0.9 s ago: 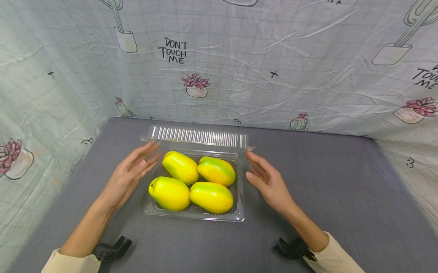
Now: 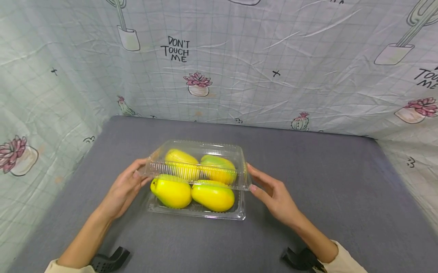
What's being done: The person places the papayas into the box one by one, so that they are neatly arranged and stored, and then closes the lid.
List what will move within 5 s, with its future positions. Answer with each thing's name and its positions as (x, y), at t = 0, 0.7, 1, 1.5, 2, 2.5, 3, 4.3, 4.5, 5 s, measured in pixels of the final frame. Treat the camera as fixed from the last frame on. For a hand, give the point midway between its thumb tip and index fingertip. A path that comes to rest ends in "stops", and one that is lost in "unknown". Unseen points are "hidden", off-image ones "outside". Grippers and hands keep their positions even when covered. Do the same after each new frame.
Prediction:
left hand: (147, 167) (145, 170) (145, 170) (147, 174) (149, 177) (149, 181) (150, 183) stops
right hand: (248, 178) (247, 183) (247, 184) (245, 188) (241, 194) (239, 195) stops

